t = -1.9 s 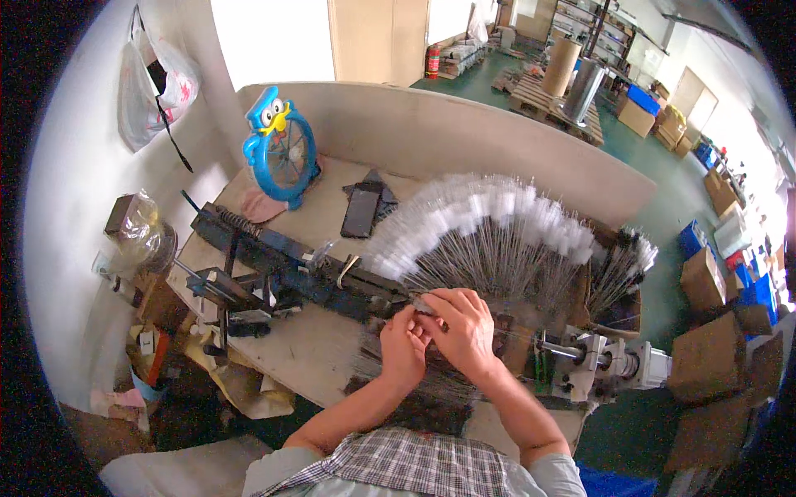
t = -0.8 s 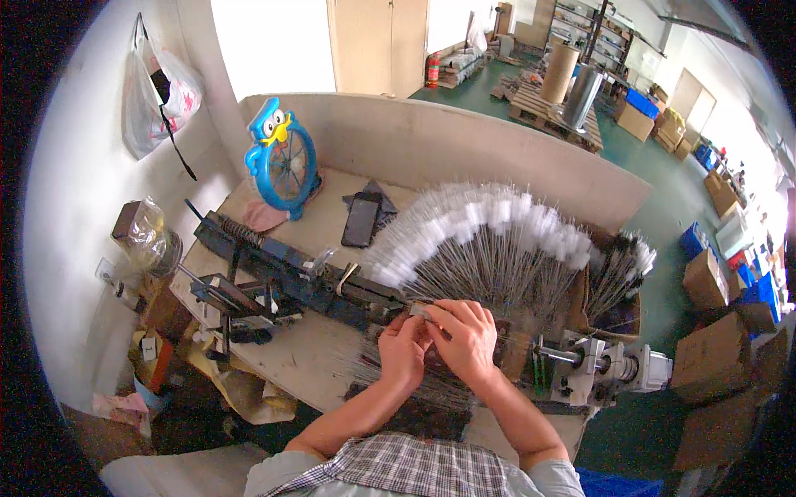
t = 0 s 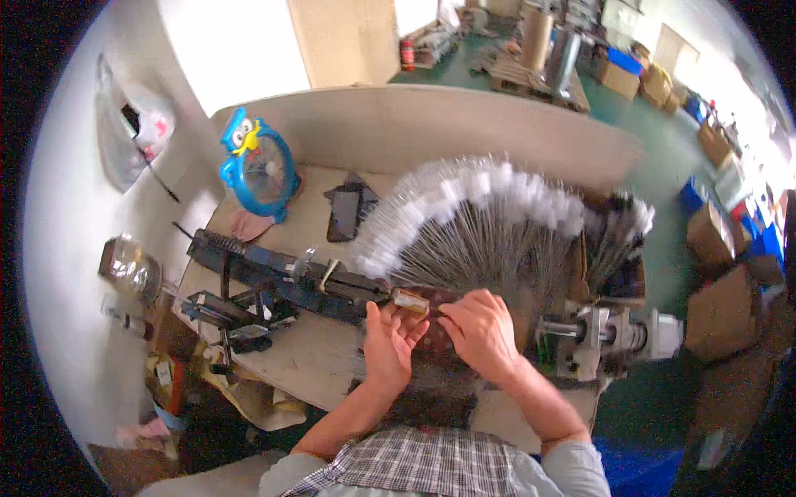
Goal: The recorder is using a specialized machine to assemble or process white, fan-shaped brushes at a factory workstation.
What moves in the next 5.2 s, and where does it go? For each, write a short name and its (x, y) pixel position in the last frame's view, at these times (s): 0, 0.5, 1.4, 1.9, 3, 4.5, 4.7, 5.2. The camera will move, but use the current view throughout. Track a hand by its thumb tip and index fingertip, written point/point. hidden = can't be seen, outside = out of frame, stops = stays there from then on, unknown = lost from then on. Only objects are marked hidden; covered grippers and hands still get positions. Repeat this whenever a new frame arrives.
small brass bristle holder: (409, 303) (417, 316) (417, 316) (417, 316) hidden (413, 330) (402, 331) (434, 305)
thin metal wire stem: hidden hidden hidden hidden (407, 307) (429, 305) stops
tuft of white bristles: hidden hidden hidden hidden hidden hidden (276, 322) (373, 332)
left hand: (371, 304)/(405, 299) (267, 346)/(278, 348) (403, 335)/(405, 340) (408, 360)/(425, 381) (411, 350)/(409, 339) (296, 326)/(303, 329) (273, 325)/(283, 328) (371, 337)/(377, 344)
right hand: (448, 320)/(447, 311) (484, 365)/(483, 357) (506, 375)/(497, 361) (573, 364)/(571, 357) (411, 319)/(413, 312) (425, 336)/(424, 323) (421, 333)/(413, 319) (448, 306)/(448, 292)

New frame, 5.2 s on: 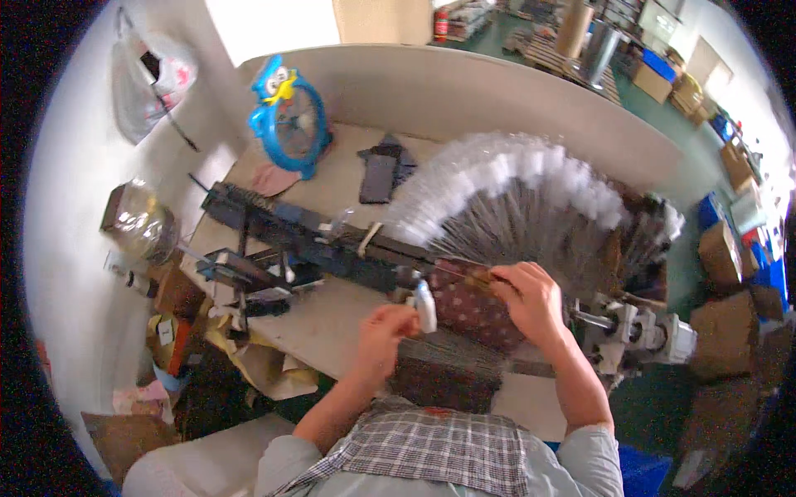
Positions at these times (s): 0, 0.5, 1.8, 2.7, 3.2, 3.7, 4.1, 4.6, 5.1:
small brass bristle holder: (485, 283) (511, 300) (455, 271) (454, 270) (454, 269) (455, 270) (453, 269) (460, 270) (456, 280)
tuft of white bristles: (409, 304) (479, 291) (441, 273) (449, 273) stops
left hand: (406, 310)/(412, 317) (488, 301)/(494, 300) (420, 271)/(441, 274) (439, 277)/(443, 285) (443, 280)/(448, 276) (444, 279)/(448, 276) (440, 279)/(446, 278) (450, 280)/(448, 274) (415, 274)/(446, 272)
right hand: (496, 285)/(497, 272) (518, 301)/(515, 285) (451, 281)/(457, 265) (460, 289)/(458, 268) (466, 288)/(463, 271) (468, 291)/(466, 273) (465, 289)/(462, 273) (473, 290)/(477, 270) (493, 299)/(494, 289)

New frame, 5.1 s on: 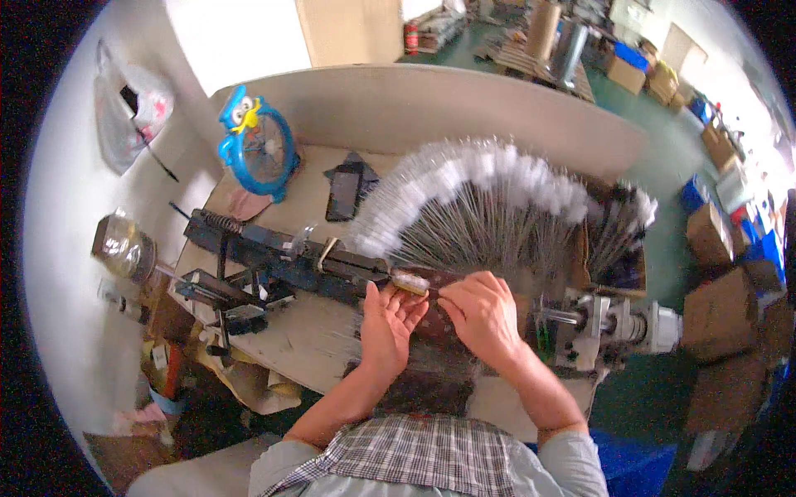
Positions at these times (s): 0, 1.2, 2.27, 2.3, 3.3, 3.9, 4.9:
white lever handle: hidden (328, 292) (328, 292) (328, 292) (328, 292) (390, 313) (382, 313)
small brass bristle holder: (409, 286) (409, 289) (409, 289) (409, 289) hidden (408, 290) (414, 305)
thin metal wire stem: (440, 292) (440, 292) (464, 288) (466, 290) hidden hidden hidden
tuft of white bristles: (410, 281) (429, 284) (430, 281) (430, 282) hidden hidden hidden
thin metal wire stem: hidden hidden hidden hidden (387, 278) (394, 271) (422, 284)
left hand: (371, 283)/(404, 279) (307, 327)/(317, 323) (526, 309)/(525, 304) (528, 306)/(526, 301) (373, 320)/(376, 318) (396, 307)/(392, 310) (273, 308)/(281, 310)
right hand: (448, 302)/(447, 292) (491, 347)/(489, 336) (558, 292)/(554, 275) (553, 287)/(550, 272) (396, 283)/(401, 277) (408, 285)/(407, 276) (428, 311)/(420, 297)

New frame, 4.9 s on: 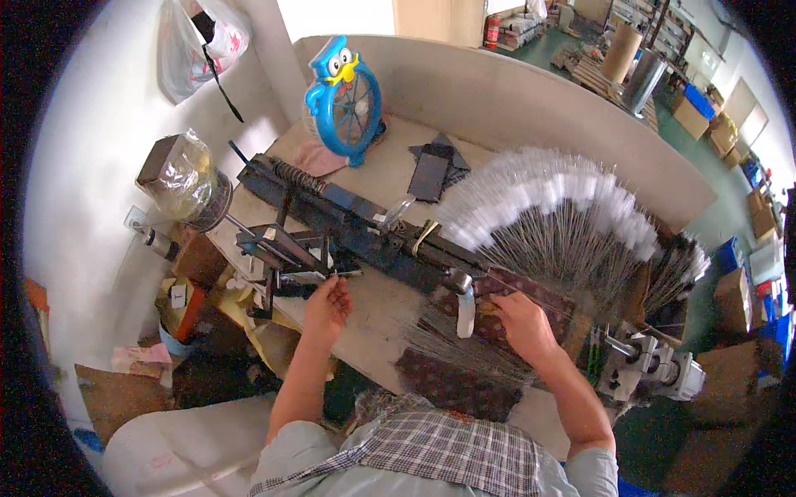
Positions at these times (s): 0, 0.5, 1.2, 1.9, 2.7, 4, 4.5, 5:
small brass bristle holder: (488, 307) (538, 300) (535, 309) (507, 287) hidden (499, 277) stops
tuft of white bristles: (333, 276) (443, 309) (491, 281) (494, 281) stops
left hand: (332, 277)/(339, 281) (442, 320)/(443, 321) (493, 292)/(497, 294) (491, 289)/(496, 297) (487, 289)/(493, 286) stops
right hand: (500, 316)/(496, 301) (550, 308)/(553, 295) (549, 315)/(551, 303) (516, 287)/(516, 277) (506, 299)/(507, 281) (512, 303)/(517, 285) (508, 300)/(512, 281) (515, 303)/(518, 285)

